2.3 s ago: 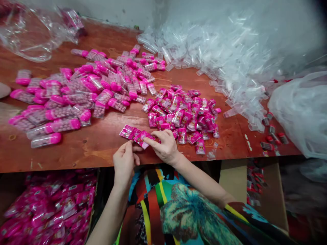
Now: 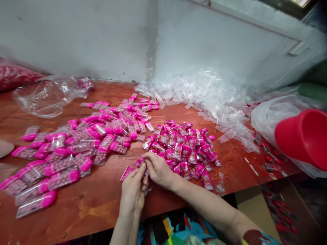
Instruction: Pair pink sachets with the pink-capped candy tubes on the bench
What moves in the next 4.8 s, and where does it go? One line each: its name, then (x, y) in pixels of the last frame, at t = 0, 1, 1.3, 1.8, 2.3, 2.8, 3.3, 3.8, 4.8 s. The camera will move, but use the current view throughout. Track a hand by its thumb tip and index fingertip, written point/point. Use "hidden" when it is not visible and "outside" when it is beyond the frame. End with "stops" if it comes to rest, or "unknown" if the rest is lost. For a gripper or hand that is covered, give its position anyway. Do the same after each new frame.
pink-capped candy tube: (150, 127) (148, 144) (152, 178) (160, 181) (161, 184) (158, 181) (177, 155) hidden hidden
pink printed sachet: (142, 164) (132, 166) (138, 172) (147, 173) (150, 175) (155, 179) (175, 153) hidden hidden
pink printed sachet: hidden hidden hidden hidden hidden hidden hidden (142, 181) (134, 165)
left hand: (149, 161)/(144, 173) (134, 160)/(126, 175) (138, 165)/(134, 178) (156, 171)/(153, 184) (159, 177)/(156, 188) (167, 184)/(163, 199) (171, 191)/(172, 199) (144, 184)/(141, 196) (142, 163)/(138, 174)
right hand: (143, 162)/(138, 159) (144, 151)/(145, 140) (147, 182)/(147, 169) (152, 189)/(150, 169) (158, 190)/(154, 174) (158, 188)/(153, 173) (173, 166)/(174, 150) (155, 192)/(147, 181) (135, 165)/(132, 162)

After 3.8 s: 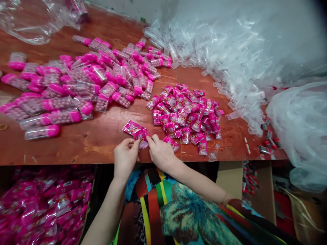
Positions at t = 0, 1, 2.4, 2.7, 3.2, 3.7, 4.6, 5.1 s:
pink-capped candy tube: (149, 87) (149, 87) (153, 132) (154, 137) (155, 140) (155, 144) (149, 145) (152, 147)
pink printed sachet: (141, 135) (135, 117) (136, 131) (143, 131) (147, 131) (144, 135) stops
left hand: (143, 138)/(139, 145) (144, 116)/(138, 126) (135, 129)/(128, 136) (143, 131)/(139, 137) (150, 132)/(147, 141) (157, 135)/(151, 147) (150, 134)/(146, 146) (153, 138)/(151, 146)
right hand: (152, 146)/(145, 137) (135, 118)/(133, 115) (147, 137)/(147, 127) (147, 143)/(148, 128) (148, 145)/(146, 129) (154, 149)/(151, 133) (146, 153)/(144, 136) (150, 154)/(146, 135)

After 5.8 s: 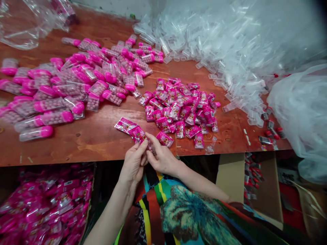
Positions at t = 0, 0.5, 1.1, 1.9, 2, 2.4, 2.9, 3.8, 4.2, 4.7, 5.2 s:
pink-capped candy tube: (134, 91) (134, 91) (134, 91) (125, 88) (127, 96) (144, 118) (146, 120) (145, 122) (143, 121) (149, 123) (151, 123)
left hand: (151, 139)/(147, 147) (155, 143)/(153, 157) (148, 135)/(150, 152) (135, 132)/(137, 131) (135, 132)/(138, 132) (129, 124)/(127, 129) (132, 129)/(129, 135) (135, 126)/(127, 141) (133, 125)/(125, 138) (134, 127)/(127, 138) (142, 125)/(134, 137)
right hand: (141, 154)/(142, 133) (149, 143)/(143, 135) (146, 138)/(145, 135) (131, 96)/(129, 94) (134, 98)/(130, 97) (133, 129)/(140, 120) (142, 124)/(140, 119) (142, 128)/(138, 123) (131, 126)/(134, 123) (140, 125)/(141, 126) (134, 128)/(141, 125)

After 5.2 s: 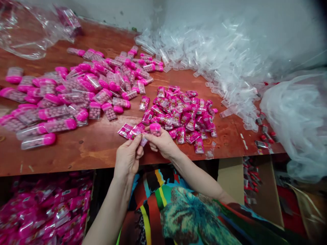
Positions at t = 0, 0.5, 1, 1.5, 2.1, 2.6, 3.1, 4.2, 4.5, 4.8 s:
pink-capped candy tube: (155, 129) (157, 126) (153, 139) (153, 141) (155, 146) (157, 143) (157, 144) (151, 141) stops
pink printed sachet: (139, 132) (143, 133) (142, 132) (142, 132) (143, 133) (142, 132) (144, 133) (147, 139) stops
left hand: (146, 132)/(138, 143) (146, 132)/(139, 142) (143, 128)/(137, 142) (144, 128)/(139, 146) (143, 131)/(138, 144) (141, 130)/(136, 142) (146, 132)/(141, 148) (159, 143)/(154, 154) (158, 145)/(152, 154) (162, 146)/(155, 157)
right hand: (139, 135)/(145, 131) (144, 130)/(150, 125) (148, 137)/(152, 138) (145, 142)/(147, 135) (152, 136)/(146, 143) (148, 145)/(151, 135) (147, 148)/(153, 138) (152, 141)/(147, 135) (152, 146)/(149, 138) (152, 145)/(147, 139)

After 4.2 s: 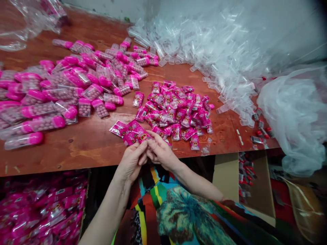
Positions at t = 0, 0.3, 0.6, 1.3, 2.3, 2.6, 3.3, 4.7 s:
pink-capped candy tube: (144, 139) (141, 138) (143, 138) (140, 115) hidden hidden hidden hidden
pink-capped candy tube: (113, 99) (113, 99) (113, 99) (113, 99) (113, 99) (123, 110) (152, 142) (144, 132)
pink printed sachet: (140, 136) (139, 136) (141, 137) (140, 115) hidden hidden hidden hidden
left hand: (151, 140)/(147, 151) (151, 142)/(145, 152) (154, 144)/(148, 155) (136, 140)/(132, 140) (134, 147)/(138, 143) (134, 146)/(134, 143) (128, 142)/(128, 140) (131, 144)/(129, 146)
right hand: (145, 139)/(140, 133) (145, 144)/(143, 136) (145, 143)/(141, 137) (137, 127)/(131, 122) (114, 103)/(113, 98) (124, 104)/(118, 98) (142, 149)/(145, 133) (134, 138)/(137, 126)

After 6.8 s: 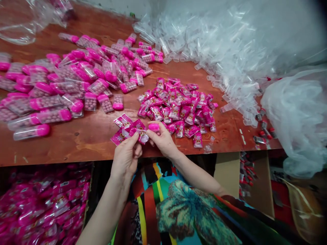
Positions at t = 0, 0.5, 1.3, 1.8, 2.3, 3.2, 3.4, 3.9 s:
pink-capped candy tube: (154, 128) (152, 138) (155, 137) (157, 130) (158, 131) (159, 131) (161, 133) (161, 139)
pink printed sachet: (139, 131) (139, 130) (140, 131) (141, 131) (142, 131) (145, 134) (146, 134) (142, 131)
left hand: (142, 131)/(135, 142) (138, 127)/(132, 140) (144, 131)/(137, 139) (147, 131)/(140, 141) (150, 133)/(143, 141) (155, 136)/(147, 147) (151, 134)/(143, 144) (146, 131)/(138, 142)
right hand: (142, 131)/(145, 126) (148, 135)/(147, 130) (148, 137)/(150, 130) (148, 133)/(152, 123) (148, 137)/(153, 122) (149, 132)/(155, 124) (158, 126)/(160, 123) (157, 136)/(159, 132)

